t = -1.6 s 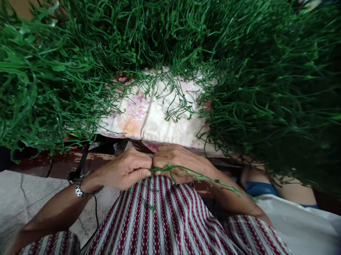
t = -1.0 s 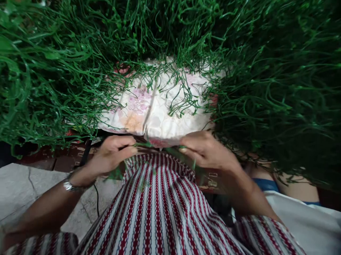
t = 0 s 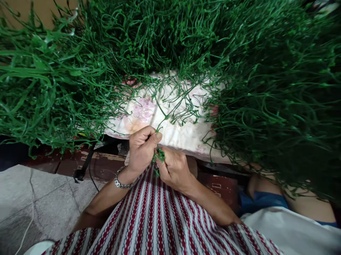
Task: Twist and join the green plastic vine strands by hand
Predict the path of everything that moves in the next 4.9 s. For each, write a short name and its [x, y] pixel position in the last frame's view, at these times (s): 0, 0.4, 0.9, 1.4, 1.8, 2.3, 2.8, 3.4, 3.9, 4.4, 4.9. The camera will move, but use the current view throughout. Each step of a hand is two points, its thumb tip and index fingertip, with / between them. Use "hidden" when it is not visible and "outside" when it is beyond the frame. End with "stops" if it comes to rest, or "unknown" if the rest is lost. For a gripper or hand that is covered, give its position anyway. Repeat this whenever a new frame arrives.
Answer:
green vine strand: [159, 147] [162, 151] [158, 138] [164, 148] [154, 154] [160, 134] [168, 144] [184, 147] [192, 149] [188, 160] [226, 178]
left hand: [162, 132]/[155, 145] [170, 132]/[159, 145] [164, 130]/[161, 140] [169, 146]/[159, 157] [155, 142]/[146, 154] [165, 132]/[162, 139] [169, 138]/[177, 143] [166, 152]/[175, 148] [171, 146]/[181, 148] [178, 156]/[183, 163] [162, 159]/[164, 163]
right hand: [158, 154]/[160, 163] [162, 158]/[166, 169] [164, 151]/[162, 157] [167, 173]/[183, 171] [175, 187]/[190, 184] [166, 147]/[167, 153] [172, 150]/[176, 147] [181, 149]/[188, 151] [199, 158]/[200, 137] [183, 165]/[185, 160] [214, 172]/[215, 178]

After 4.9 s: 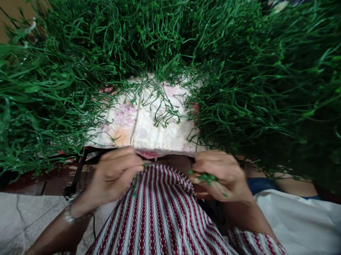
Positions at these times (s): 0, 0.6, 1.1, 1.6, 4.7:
green vine strand: [201, 177] [158, 153] [151, 153] [149, 160] hidden
branched green vine strand: [167, 113] [167, 113] [167, 113] [167, 113] [155, 123]
left hand: [140, 167]/[142, 171] [153, 152]/[154, 153] [144, 143]/[141, 145] [142, 144]/[136, 148] [101, 155]/[105, 135]
right hand: [191, 173]/[193, 178] [149, 159]/[154, 159] [144, 160]/[150, 164] [144, 164]/[154, 168] [161, 126]/[161, 115]

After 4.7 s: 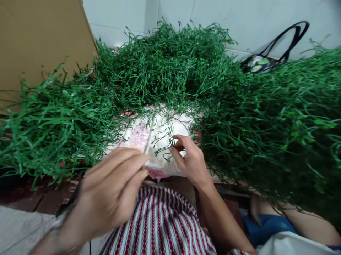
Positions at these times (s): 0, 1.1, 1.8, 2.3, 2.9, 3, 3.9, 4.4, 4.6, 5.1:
branched green vine strand: [165, 144] [167, 152] [169, 155] [168, 149] [167, 153] [169, 153] [162, 146] [164, 155] [163, 155] [161, 159]
left hand: [135, 165]/[141, 151] [171, 172]/[168, 173] [162, 157]/[165, 160] [164, 156]/[166, 154] [163, 155]/[163, 154] [163, 159]/[164, 161] [134, 172]/[137, 170] [165, 159]/[165, 158] [162, 158]/[158, 157] [164, 166]/[165, 167]
right hand: [172, 147]/[172, 138] [171, 143]/[168, 143] [174, 135]/[167, 125] [168, 153]/[169, 155] [189, 162]/[184, 161] [193, 158]/[188, 157] [181, 148]/[179, 145] [169, 165]/[170, 162] [169, 177]/[168, 167] [168, 170]/[165, 163]

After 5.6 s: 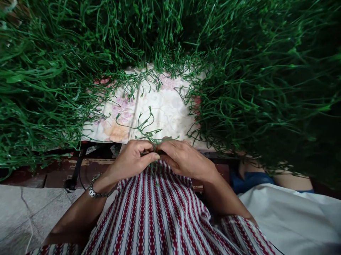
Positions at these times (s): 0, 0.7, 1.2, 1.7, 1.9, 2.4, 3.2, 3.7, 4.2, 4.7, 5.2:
branched green vine strand: [149, 137] [154, 145] [151, 160] [138, 166] [152, 137] [148, 144] [144, 130] [150, 112] [156, 131] [153, 149] [157, 148]
left hand: [158, 153]/[152, 160] [154, 162]/[153, 174] [163, 186]/[150, 190] unknown
right hand: [162, 154]/[158, 152] [154, 169]/[157, 166] [157, 194]/[167, 188] [171, 167]/[174, 172] [159, 151]/[157, 149] [145, 162]/[145, 152] [154, 153]/[156, 160] [177, 153]/[175, 159] [165, 148]/[162, 128] [153, 169]/[145, 144] [154, 166]/[151, 150]

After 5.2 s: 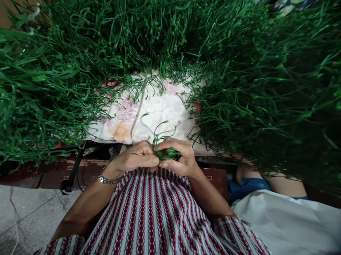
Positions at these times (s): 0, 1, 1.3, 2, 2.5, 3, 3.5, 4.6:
branched green vine strand: [161, 147] [150, 131] [151, 113] [163, 127] [134, 161] [146, 161] [149, 133] [160, 126]
left hand: [159, 159]/[150, 175] [150, 118]/[146, 123] [149, 103]/[144, 110] [158, 130]/[160, 136] [134, 183]/[138, 200] [141, 128]/[145, 135] [150, 20]/[157, 56] [153, 131]/[154, 137]
right hand: [159, 164]/[156, 150] [148, 144]/[148, 146] [155, 152]/[154, 156] [165, 133]/[156, 120] [210, 196]/[204, 199] unknown

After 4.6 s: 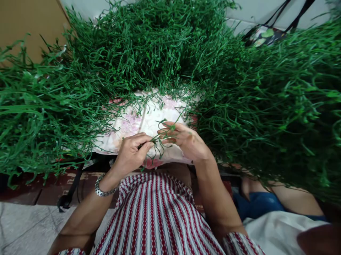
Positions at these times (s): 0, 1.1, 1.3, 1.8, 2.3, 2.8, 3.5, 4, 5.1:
branched green vine strand: [161, 138] [164, 140] [164, 137] [163, 139] [159, 144] [157, 145] [154, 149] stops
left hand: [154, 142]/[156, 149] [152, 147]/[154, 151] [152, 147]/[153, 152] [151, 150]/[154, 151] [154, 152]/[157, 155] [150, 152]/[151, 155] [150, 154]/[148, 155] [151, 156]/[155, 157] [149, 156]/[151, 158]
right hand: [189, 138]/[163, 126] [168, 145]/[164, 140] [170, 148]/[169, 143] [164, 152]/[161, 143] [154, 156]/[153, 152] [157, 154]/[156, 155] [157, 156]/[162, 159] [153, 160]/[156, 159] [153, 159]/[157, 161]

